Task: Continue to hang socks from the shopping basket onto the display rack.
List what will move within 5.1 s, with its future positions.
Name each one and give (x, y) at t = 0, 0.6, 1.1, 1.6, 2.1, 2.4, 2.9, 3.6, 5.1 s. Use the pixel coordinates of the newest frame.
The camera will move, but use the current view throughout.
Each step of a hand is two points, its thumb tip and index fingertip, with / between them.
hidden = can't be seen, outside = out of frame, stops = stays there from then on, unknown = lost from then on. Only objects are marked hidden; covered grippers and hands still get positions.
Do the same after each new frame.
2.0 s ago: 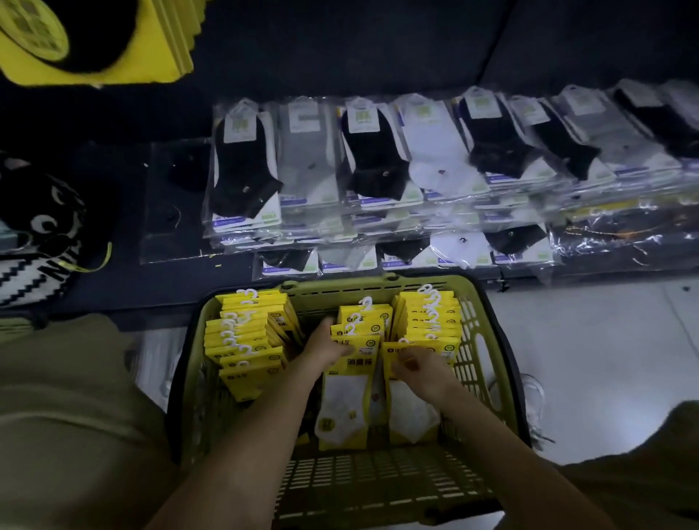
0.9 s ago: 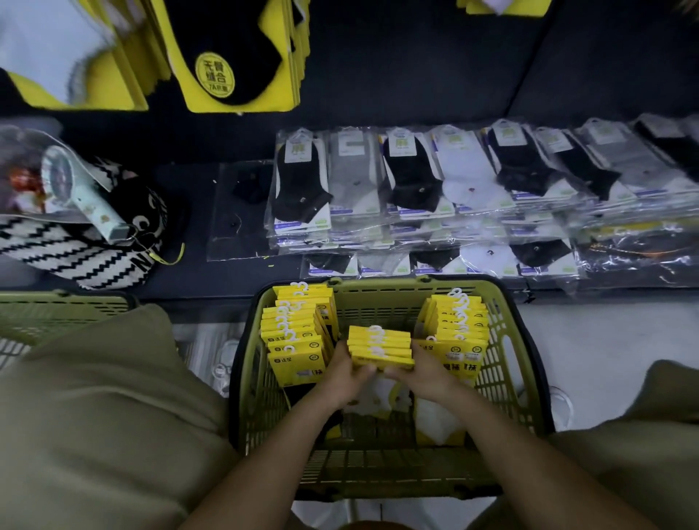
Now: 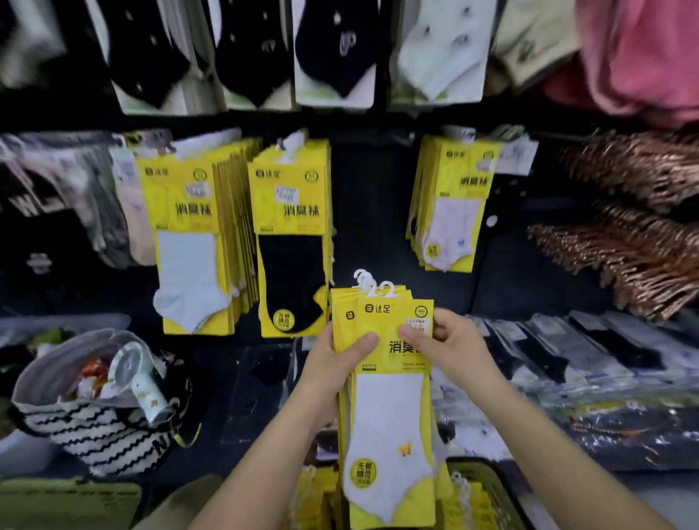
white butterfly sock pack: (390, 410) (355, 352) (350, 339) (308, 285) (307, 275) (312, 268) (295, 262) (276, 257) (276, 257)
bunch of yellow sock packs: (377, 399) (342, 340) (332, 328) (222, 301) (197, 306) (199, 301) (200, 310) (325, 288) (372, 275)
gray sock pack: hidden hidden hidden (221, 302) (191, 307) (190, 301) (193, 312) (390, 290) hidden
beige sock pack: hidden hidden hidden hidden hidden hidden hidden (327, 289) (435, 266)
left hand: (379, 339)/(364, 318) (350, 282)/(334, 260) (327, 257)/(318, 241) (179, 215)/(191, 205) (140, 228)/(157, 217) (157, 220)/(146, 199) (148, 215)/(165, 202) (313, 201)/(316, 195) (369, 190)/(377, 193)
right hand: (395, 331)/(399, 324) (370, 227)/(378, 237) (357, 234)/(377, 236) (326, 173)/(323, 183) (308, 165)/(319, 181) (311, 163)/(323, 176) (309, 173)/(330, 171) (401, 194)/(399, 198) (448, 184)/(445, 189)

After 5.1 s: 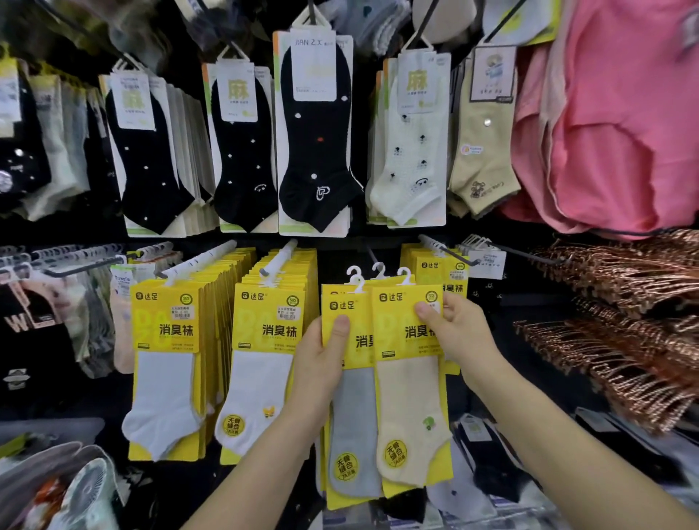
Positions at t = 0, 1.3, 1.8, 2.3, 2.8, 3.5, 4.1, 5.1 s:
white butterfly sock pack: (262, 372) (262, 372) (262, 372) (262, 372) (262, 372) (262, 372) (262, 372) (284, 371)
beige sock pack: (412, 385) (401, 346) hidden hidden hidden hidden hidden hidden
gray sock pack: (352, 399) (337, 392) (402, 384) (382, 366) (379, 285) hidden hidden hidden
black sock pack: hidden hidden (332, 393) (316, 397) (388, 396) (384, 371) (380, 349) (377, 410)
left hand: (342, 313)/(351, 314) (326, 313)/(330, 306) (309, 319)/(324, 322) (301, 328)/(314, 335) (375, 336)/(376, 329) (365, 333)/(349, 306) (368, 319)/(341, 286) (264, 343)/(256, 317)
right hand: (419, 302)/(417, 306) (404, 284)/(415, 284) (430, 291)/(429, 302) (402, 286)/(404, 297) (413, 305)/(409, 318) (401, 292)/(410, 309) (396, 300)/(423, 281) (285, 339)/(301, 299)

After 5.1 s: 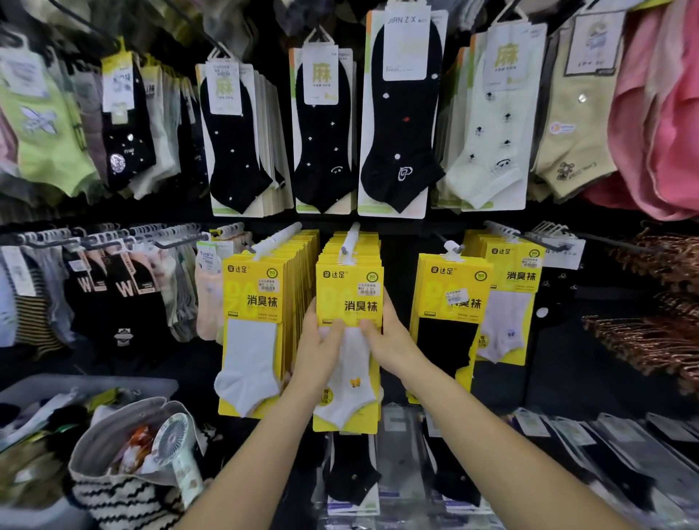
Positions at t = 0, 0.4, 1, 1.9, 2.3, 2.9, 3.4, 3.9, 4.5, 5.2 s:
white butterfly sock pack: (348, 348) (312, 379) stops
stack of yellow sock packs: hidden outside outside outside outside outside outside outside outside (476, 447)
plain white sock pack: hidden hidden hidden hidden hidden hidden hidden hidden outside (472, 458)
left hand: (340, 318)/(331, 292) (398, 528)/(376, 478) outside outside outside outside outside outside outside/(444, 495) (454, 383)/(425, 354)
right hand: (360, 315)/(373, 278) outside/(453, 503) outside outside outside outside outside outside (477, 522)/(492, 520) (471, 334)/(473, 339)

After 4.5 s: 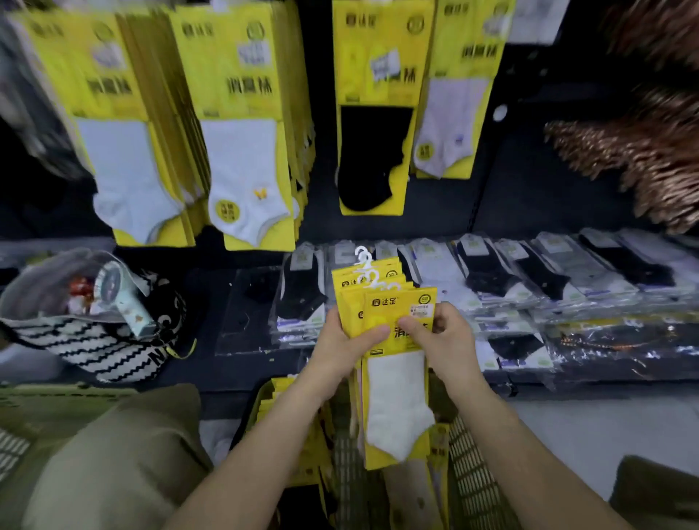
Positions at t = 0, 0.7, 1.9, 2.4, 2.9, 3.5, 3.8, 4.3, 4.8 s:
stack of yellow sock packs: (388, 366) (362, 237) (321, 164) (350, 168) (311, 187) (283, 179) (289, 176) (293, 191) (267, 183)
plain white sock pack: (396, 377) (371, 243) (389, 137) (389, 137) (389, 137) hidden hidden hidden hidden
lavender sock pack: hidden hidden (330, 189) (363, 190) (395, 165) (383, 155) (383, 112) (383, 112) hidden
lavender sock pack: hidden hidden hidden hidden (318, 204) (290, 190) (296, 188) (395, 176) (386, 143)
beige sock pack: hidden hidden hidden hidden hidden hidden hidden (302, 201) (276, 197)
left hand: (388, 328)/(368, 299) (363, 172)/(335, 148) (298, 38)/(283, 29) (354, 80)/(320, 56) (288, 91)/(277, 82) (243, 78)/(233, 64) (252, 58)/(245, 52) (251, 77)/(251, 68) (223, 76)/(232, 69)
right hand: (396, 316)/(411, 314) (384, 102)/(383, 104) (311, 41)/(357, 47) (365, 48)/(373, 25) outside outside (322, 38)/(350, 36) (407, 39)/(409, 37) (404, 10)/(413, 18)

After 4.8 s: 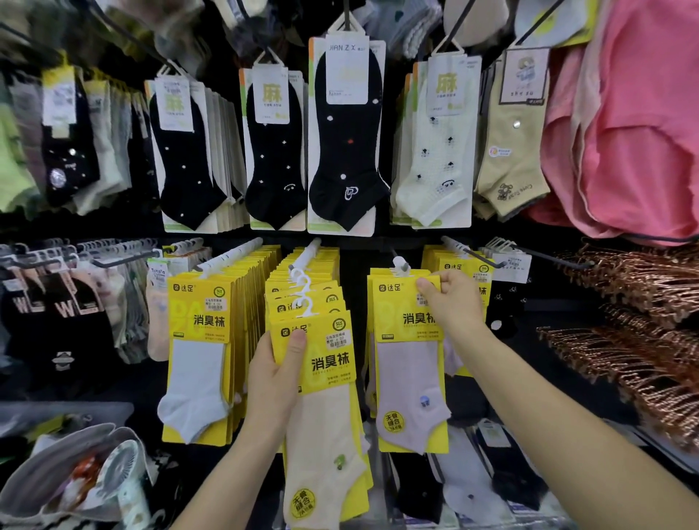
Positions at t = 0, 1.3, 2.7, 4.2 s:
stack of yellow sock packs: (319, 410) (322, 393) (352, 382) (389, 402)
beige sock pack: (322, 417) (406, 364) (384, 310) hidden
lavender sock pack: hidden (327, 399) (432, 371) (399, 284)
left hand: (300, 332)/(303, 321) (296, 317)/(305, 313) (332, 322)/(331, 313) (383, 339)/(380, 336)
right hand: (419, 276)/(425, 282) (413, 282)/(424, 275) (445, 272)/(442, 272) (411, 288)/(415, 295)

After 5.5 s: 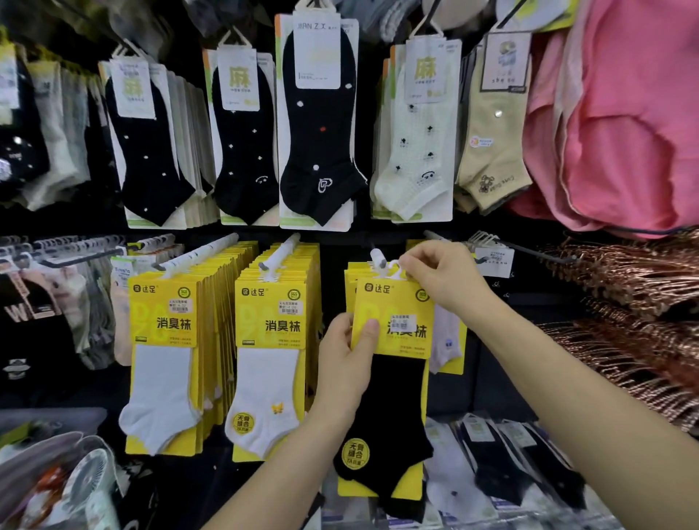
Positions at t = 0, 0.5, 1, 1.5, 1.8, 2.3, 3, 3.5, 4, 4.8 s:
black sock pack with round sticker: (387, 385) (377, 349) (381, 351) (379, 351) (375, 349) (375, 349) hidden hidden hidden hidden
left hand: (374, 318)/(376, 318) (366, 327)/(354, 315) (373, 279)/(358, 263) (377, 300)/(372, 288) (371, 397)/(333, 370) outside outside outside outside outside
right hand: (398, 256)/(401, 268) (389, 262)/(393, 257) (393, 271)/(397, 260) (385, 300)/(386, 284) (404, 397)/(419, 365) outside outside outside outside outside

